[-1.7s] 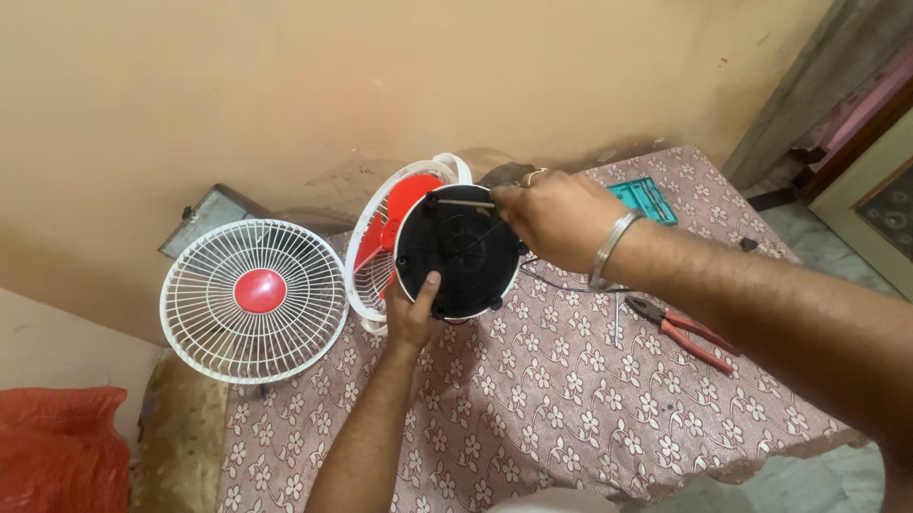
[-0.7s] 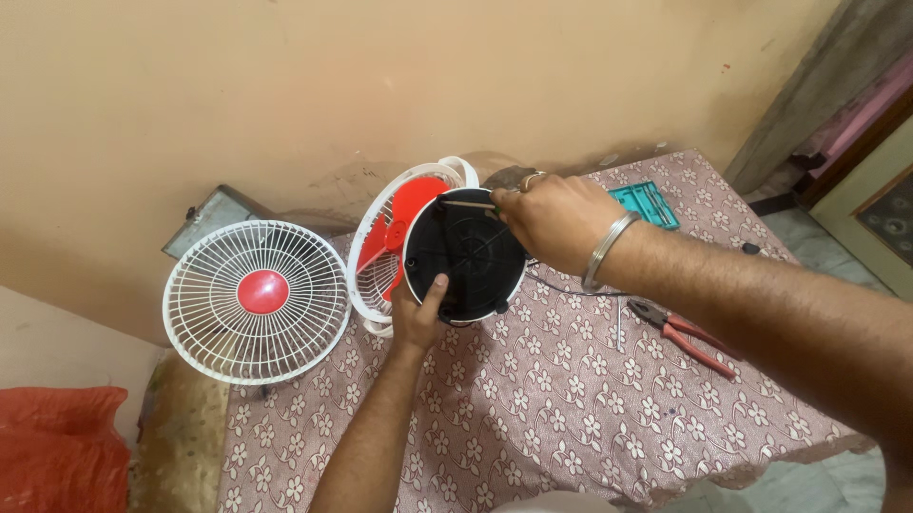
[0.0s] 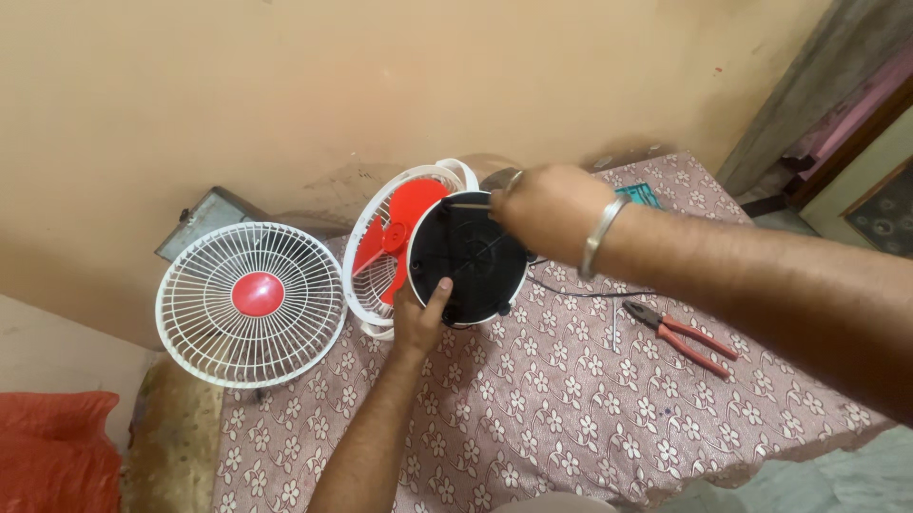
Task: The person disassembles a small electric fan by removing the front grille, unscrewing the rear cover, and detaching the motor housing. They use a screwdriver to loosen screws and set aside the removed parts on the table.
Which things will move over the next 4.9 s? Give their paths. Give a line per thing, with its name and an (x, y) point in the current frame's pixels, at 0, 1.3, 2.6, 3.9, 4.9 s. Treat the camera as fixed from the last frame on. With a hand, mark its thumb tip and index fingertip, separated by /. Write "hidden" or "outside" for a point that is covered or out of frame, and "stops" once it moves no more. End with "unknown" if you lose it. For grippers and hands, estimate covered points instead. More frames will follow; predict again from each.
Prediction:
green-handled screwdriver: (479, 207) (450, 196) stops
left hand: (446, 279)/(439, 263) (438, 271)/(437, 258) (437, 275)/(422, 249) (437, 274)/(427, 254) (438, 271)/(432, 257)
right hand: (514, 216)/(517, 210) (467, 227)/(466, 170) (468, 200)/(497, 193) (486, 193)/(481, 181) (451, 222)/(417, 148)

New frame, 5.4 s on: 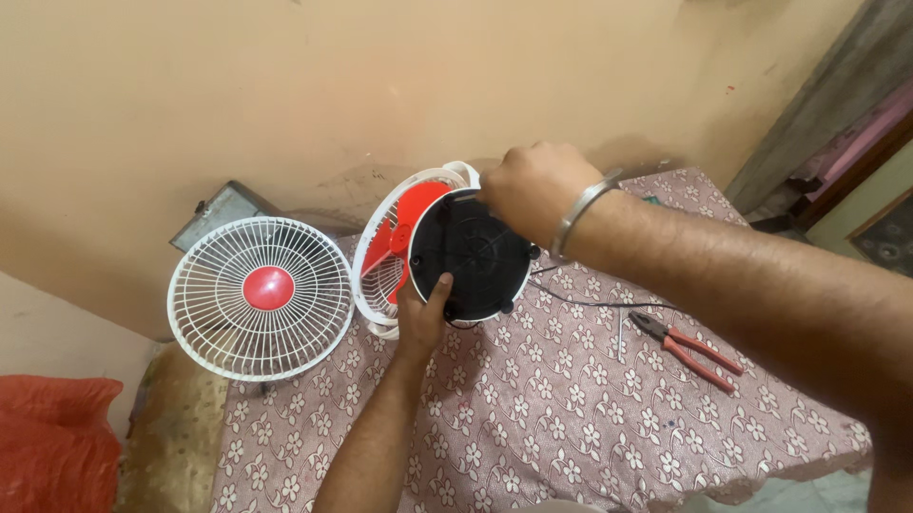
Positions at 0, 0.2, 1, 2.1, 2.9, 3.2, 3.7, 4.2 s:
green-handled screwdriver: (472, 197) (466, 198) (477, 209) (470, 268) (471, 262) stops
small black fan foot: (417, 261) (419, 262) (422, 264) (434, 266) (444, 262) (445, 262) (458, 259) (454, 257)
small black fan foot: (447, 202) (448, 204) (448, 214) (464, 209) (476, 206) (477, 207) (490, 213) (487, 208)
left hand: (447, 276)/(441, 258) (450, 275)/(440, 257) (450, 276)/(441, 259) (460, 278)/(448, 261) (467, 278)/(454, 264) stops
right hand: (500, 208)/(510, 201) (481, 224)/(446, 174) (508, 217)/(501, 195) (496, 286)/(492, 261) (485, 263)/(503, 271) (498, 274)/(518, 258) (475, 266)/(505, 267) (480, 264)/(512, 263)

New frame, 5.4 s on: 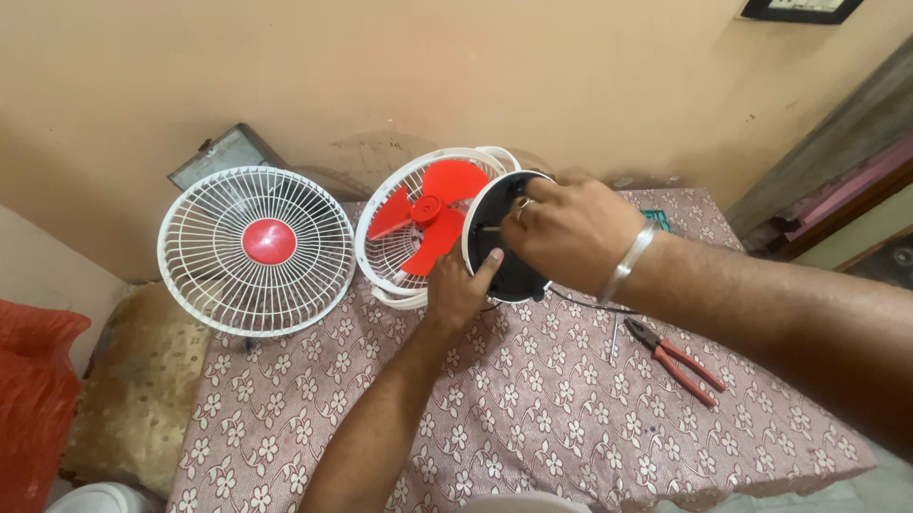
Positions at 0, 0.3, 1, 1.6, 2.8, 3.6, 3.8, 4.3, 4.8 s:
green-handled screwdriver: (494, 228) (493, 226) (483, 223) (491, 220) (479, 218) (479, 221) (471, 219) (483, 220) (551, 251)
small black fan foot: (478, 229) (478, 228) (469, 226) (466, 222) (463, 220) (458, 222) (460, 222) (458, 222) (472, 249)
left hand: (499, 252)/(483, 234) (498, 252)/(482, 237) (493, 247)/(477, 232) (489, 244)/(473, 229) stops
right hand: (529, 247)/(529, 231) (519, 235)/(545, 231) (523, 241)/(501, 219) (534, 238)/(535, 224) (522, 236)/(520, 211) (527, 240)/(528, 223) (504, 232)/(475, 192) (530, 239)/(530, 220) (572, 276)/(577, 249)

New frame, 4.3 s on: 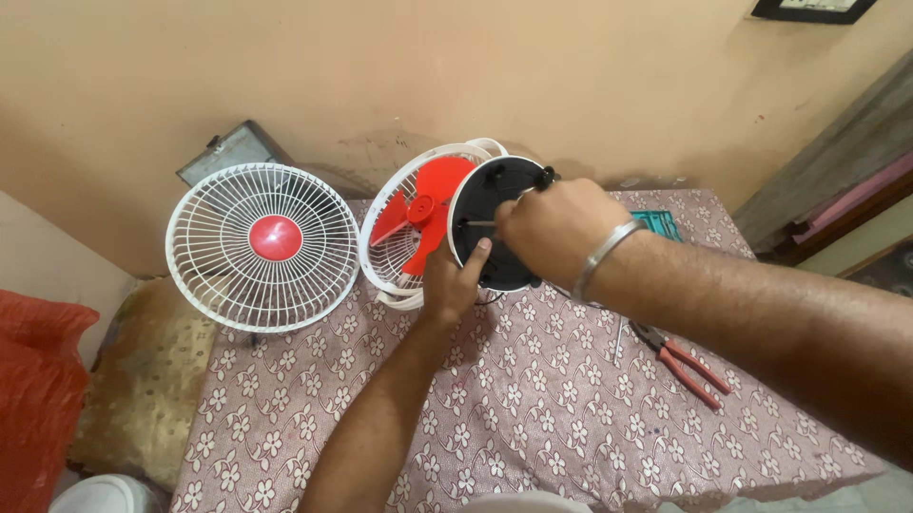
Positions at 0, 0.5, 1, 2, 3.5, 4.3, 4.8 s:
small white fan with red blades and black base: (458, 222) (470, 225) (472, 224) stops
green-handled screwdriver: (485, 222) (552, 255) (519, 253) (559, 339) (556, 231) stops
small black fan foot: (461, 224) (474, 251) (477, 252) (493, 406) stops
right hand: (530, 242)/(532, 224) (572, 281)/(579, 255) (507, 277)/(517, 259) (533, 332)/(545, 328) (558, 244)/(560, 225) (551, 243)/(561, 232) (547, 252)/(561, 219)

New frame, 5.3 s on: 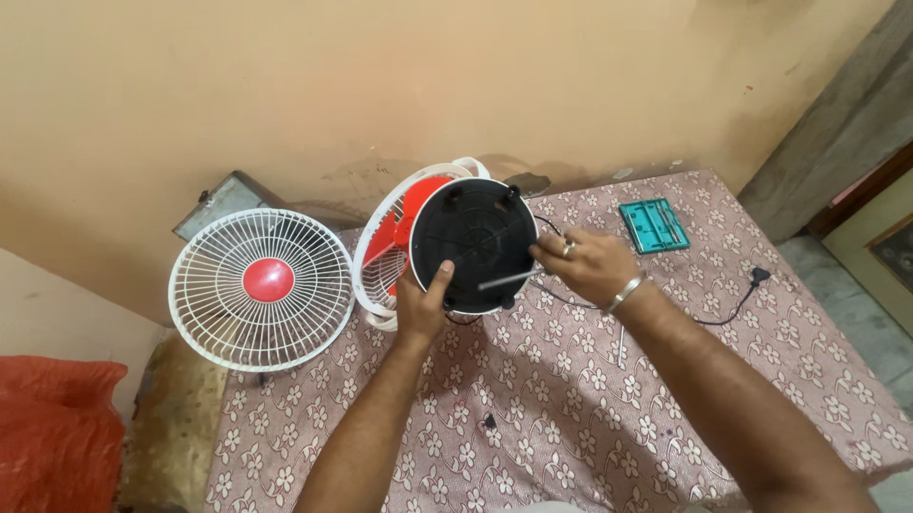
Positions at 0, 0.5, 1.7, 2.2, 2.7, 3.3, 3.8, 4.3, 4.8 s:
green-handled screwdriver: (522, 276) (530, 243) (569, 397) (498, 180) (491, 185) (561, 207) (570, 221) (566, 211) (454, 199)
small black fan foot: (536, 249) hidden hidden (569, 395) stops
small black fan foot: (455, 195) (458, 196) (450, 196) (447, 204) (450, 204) (451, 206) (452, 206) (454, 206) (479, 274)
right hand: (550, 258)/(535, 252) (535, 252)/(535, 235) (565, 402)/(569, 379) (493, 190)/(511, 182) (500, 203)/(510, 189) (572, 227)/(573, 207) (578, 236)/(575, 216) (570, 226)/(573, 206) (457, 217)/(463, 196)

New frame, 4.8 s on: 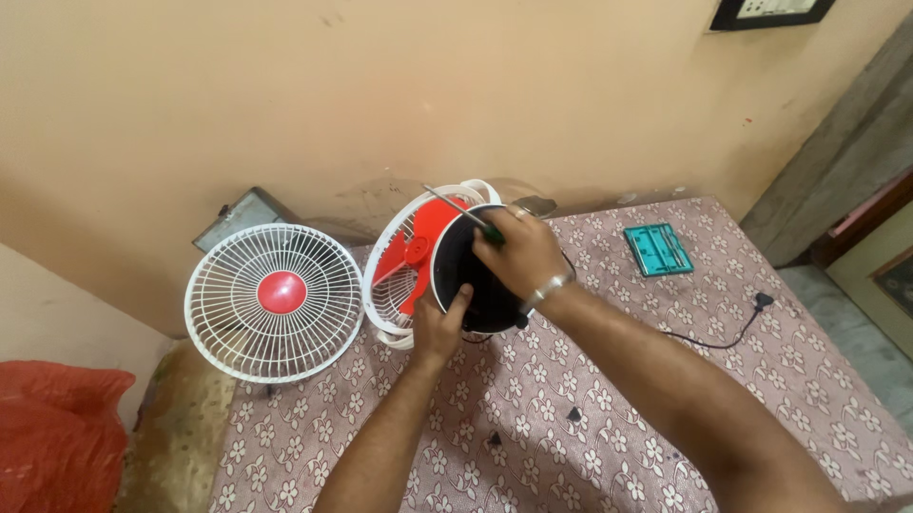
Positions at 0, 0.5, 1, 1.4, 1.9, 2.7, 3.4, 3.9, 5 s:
green-handled screwdriver: (471, 217) (531, 441) (581, 254) (584, 240) (584, 239) (563, 211) (568, 206) (578, 206) (583, 196)
small black fan foot: (491, 291) (515, 363) (541, 442) stops
left hand: (469, 285)/(460, 273) (462, 284)/(455, 265) stops
right hand: (473, 233)/(480, 214) (532, 452)/(535, 439) (591, 271)/(585, 253) (589, 252)/(588, 232) (591, 251)/(589, 230) (576, 208)/(597, 208) (572, 214)/(574, 199) (584, 212)/(582, 193) (594, 216)/(600, 207)

